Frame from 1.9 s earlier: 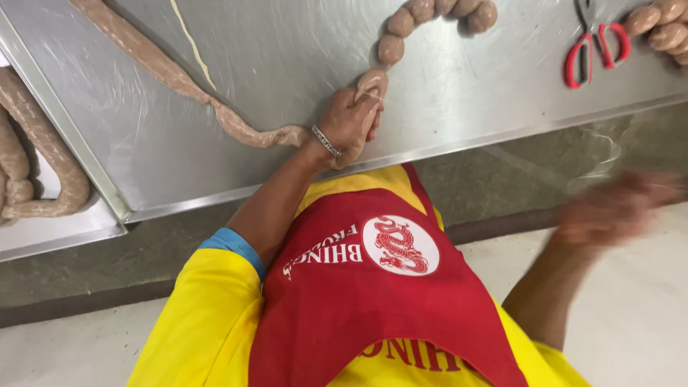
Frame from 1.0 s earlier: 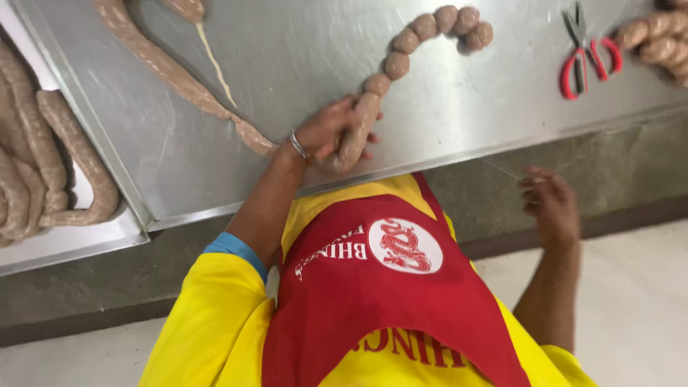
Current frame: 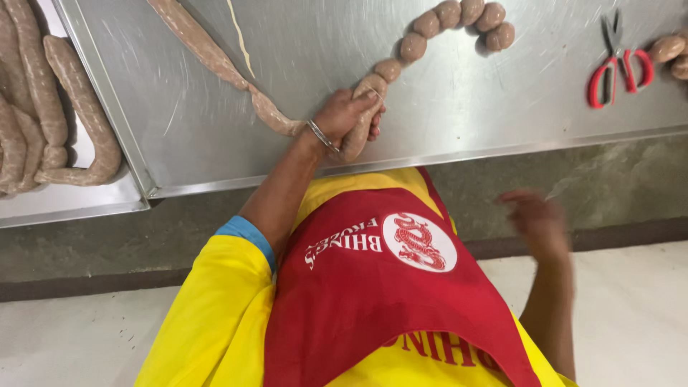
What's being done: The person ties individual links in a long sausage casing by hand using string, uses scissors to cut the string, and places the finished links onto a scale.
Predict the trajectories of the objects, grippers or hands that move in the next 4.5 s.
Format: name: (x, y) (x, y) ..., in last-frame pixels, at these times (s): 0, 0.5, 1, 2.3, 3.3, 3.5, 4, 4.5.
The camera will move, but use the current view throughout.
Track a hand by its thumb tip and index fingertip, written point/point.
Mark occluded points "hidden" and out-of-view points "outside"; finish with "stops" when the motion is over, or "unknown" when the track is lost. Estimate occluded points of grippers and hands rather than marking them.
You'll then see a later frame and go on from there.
long raw sausage: (234, 77) (226, 71) (235, 58) (226, 50) (230, 29) (222, 30) (216, 31) (217, 35)
chain of tied sausage links: (428, 24) (424, 10) outside outside outside outside (483, 5) (464, 11)
thin white string: (519, 155) (491, 178) (582, 113) (547, 134) (526, 72) (608, 103) (560, 122) (542, 169)
left hand: (375, 93)/(381, 112) (335, 73)/(369, 80) (371, 85)/(369, 105) (362, 112)/(343, 74) (380, 78)/(389, 75) (374, 88)/(380, 84) (375, 66)/(376, 98) (377, 79)/(381, 97)
right hand: (490, 213)/(479, 205) (534, 204)/(526, 203) (383, 55)/(398, 50) (560, 109)/(572, 90) (522, 117)/(563, 84) (471, 15)/outside (386, 63)/(365, 33) (569, 207)/(570, 174)

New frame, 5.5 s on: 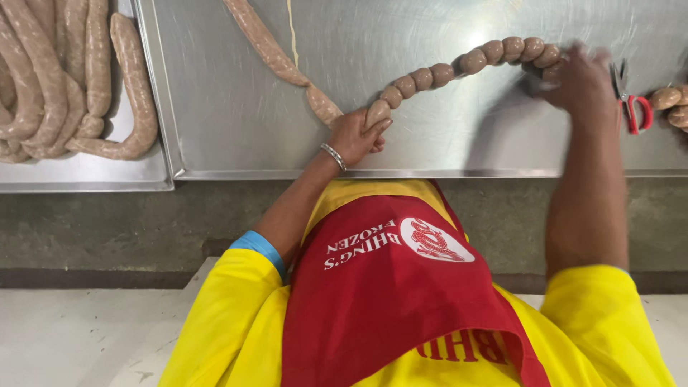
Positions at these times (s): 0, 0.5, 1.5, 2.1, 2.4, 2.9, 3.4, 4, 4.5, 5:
long raw sausage: (271, 54) (278, 56) (275, 43) (278, 62) (284, 64) (292, 72) (283, 76) (277, 47) (283, 21) (272, 37)
chain of tied sausage links: (471, 61) (461, 45) (476, 56) (464, 44) (481, 49) (460, 62) (455, 62) (458, 81) (461, 68) (450, 75)
thin white string: (435, 133) (377, 98) (501, 191) (524, 163) (540, 145) (594, 184) (515, 171) (449, 161) (415, 128) (440, 176)
left hand: (390, 122)/(381, 128) (386, 90)/(381, 124) (371, 133)/(370, 94) (378, 118)/(375, 129) (373, 108)/(375, 125) (379, 109)/(378, 136) (361, 112)/(360, 123) (368, 125)/(372, 136) (368, 115)/(373, 125) (358, 118)/(360, 124)
right hand: (526, 95)/(557, 80) (494, 162)/(484, 160) (563, 220)/(552, 217) (533, 49)/(554, 4) (392, 101)/(388, 84) (675, 196)/(665, 186) (474, 245)/(473, 242) (536, 106)/(567, 79) (441, 156)/(443, 119) (509, 232)/(503, 226)

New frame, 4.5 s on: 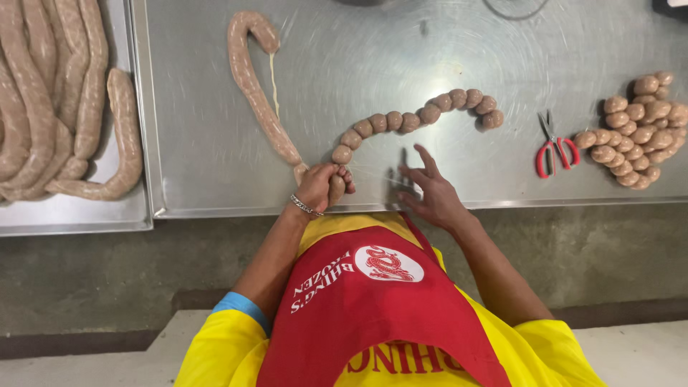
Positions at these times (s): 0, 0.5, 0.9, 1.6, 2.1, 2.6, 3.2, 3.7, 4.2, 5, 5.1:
long raw sausage: (254, 95) (244, 108) (234, 103) (260, 95) (250, 102) (238, 102) (231, 102) (236, 100) (249, 106) stops
chain of tied sausage links: (411, 121) (402, 128) (398, 125) (415, 116) (396, 108) (390, 99) (381, 107) (388, 109) (393, 117) (397, 122) (396, 122)
thin white string: (376, 175) (409, 214) (402, 193) (360, 179) (362, 189) (364, 174) (459, 178) (525, 183) (393, 173) (412, 199) (414, 199)
left hand: (336, 166)/(341, 175) (326, 169)/(328, 174) (318, 163)/(318, 171) (343, 174)/(352, 186) (348, 150)/(354, 155) (342, 137)/(347, 146) (316, 141)/(323, 139) (321, 149)/(330, 152) (317, 147)/(324, 142) (333, 159)/(344, 162) (339, 164)/(347, 164)
right hand: (403, 197)/(400, 166) (479, 261)/(473, 256) (518, 238)/(512, 242) (365, 172)/(333, 140) (395, 212)/(364, 197) (407, 218)/(374, 189) (551, 184)/(552, 185) (360, 180)/(358, 168) (505, 182)/(500, 189) (544, 181)/(537, 190) (545, 175)/(554, 172)

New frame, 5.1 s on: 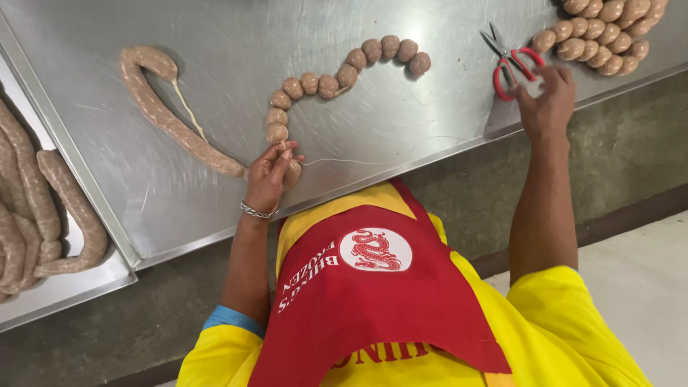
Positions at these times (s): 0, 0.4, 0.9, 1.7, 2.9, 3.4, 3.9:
long raw sausage: (163, 118) (163, 129) (144, 140) (158, 139) (164, 108) (181, 82) (197, 40)
chain of tied sausage links: (329, 86) (309, 88) (281, 86) (305, 79) (417, 9) hidden hidden
red-handled scissors: (510, 61) (500, 69) (426, 107) (297, 173) (487, 94) stops
thin white string: (376, 162) (358, 141) (357, 149) hidden (358, 151) (380, 149) (384, 122)
left hand: (284, 151)/(295, 148) (270, 155)/(274, 148) (281, 154)/(292, 153) (291, 162)/(304, 157) (303, 139)/(311, 135) (319, 89)/(325, 85) (332, 59)/(336, 61)
right hand: (518, 89)/(528, 82) (527, 97)/(540, 81) (448, 120)/(456, 119) (340, 191)/(345, 176) outside unknown

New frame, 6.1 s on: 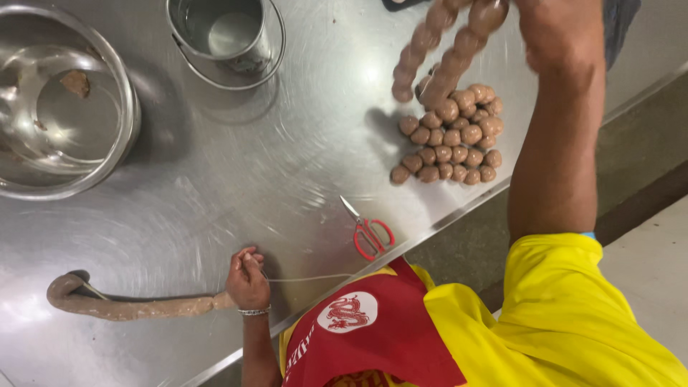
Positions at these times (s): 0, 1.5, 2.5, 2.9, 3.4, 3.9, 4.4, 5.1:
long raw sausage: (145, 309) (199, 304) (218, 295) (211, 303) (234, 305) (221, 346) (255, 300) (296, 268)
chain of tied sausage links: (451, 48) (292, 251) stops
thin white string: (312, 278) (411, 234) (344, 254) (386, 223) (381, 192) stops
left hand: (246, 255)/(252, 250) (296, 285)/(302, 288) (309, 296)/(309, 288) (292, 290)/(301, 290) (262, 315)/(243, 295) (264, 323)/(249, 318) (271, 311)/(251, 304) (265, 307)/(261, 311)
right hand: outside/(503, 12) (391, 266)/(395, 266) (328, 277)/(339, 276) (376, 221)/(386, 223) (326, 261)/(308, 237) (275, 325)/(229, 292) (281, 278)/(280, 264) (275, 314)/(263, 299)

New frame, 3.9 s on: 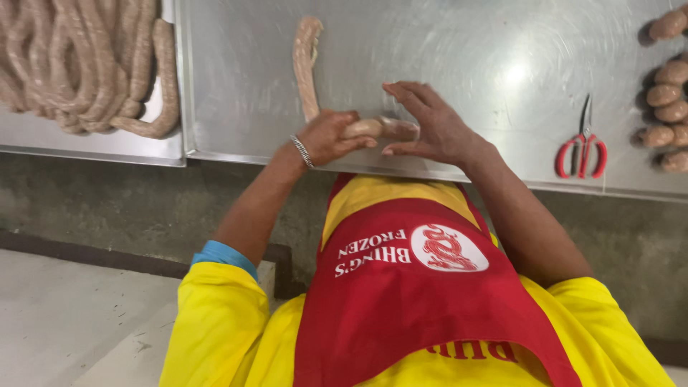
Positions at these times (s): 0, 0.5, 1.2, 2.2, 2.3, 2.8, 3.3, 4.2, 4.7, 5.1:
long raw sausage: (328, 127) (380, 121) (421, 133) (411, 154) (408, 152) (446, 139) (422, 134) (397, 142) (355, 149) (325, 137)
thin white string: (604, 172) (604, 172) (604, 172) (604, 172) (604, 172) (604, 172) hidden hidden hidden (510, 160)
left hand: (375, 146)/(359, 131) (381, 144)/(366, 121) (362, 137)/(356, 136) (318, 160)/(312, 148) (334, 166)/(320, 151) (359, 155)/(338, 154) (329, 153)/(315, 146) (406, 162)/(395, 129) (368, 155)/(360, 149) (390, 151)/(381, 113)
right hand: (386, 158)/(386, 89) (429, 127)/(436, 114) (368, 150)/(371, 129) (414, 159)/(417, 141) (405, 172)/(407, 138) (353, 162)/(358, 148) (342, 162)/(342, 138) (431, 161)/(448, 147) (439, 149)/(451, 126) (487, 127)/(484, 140)

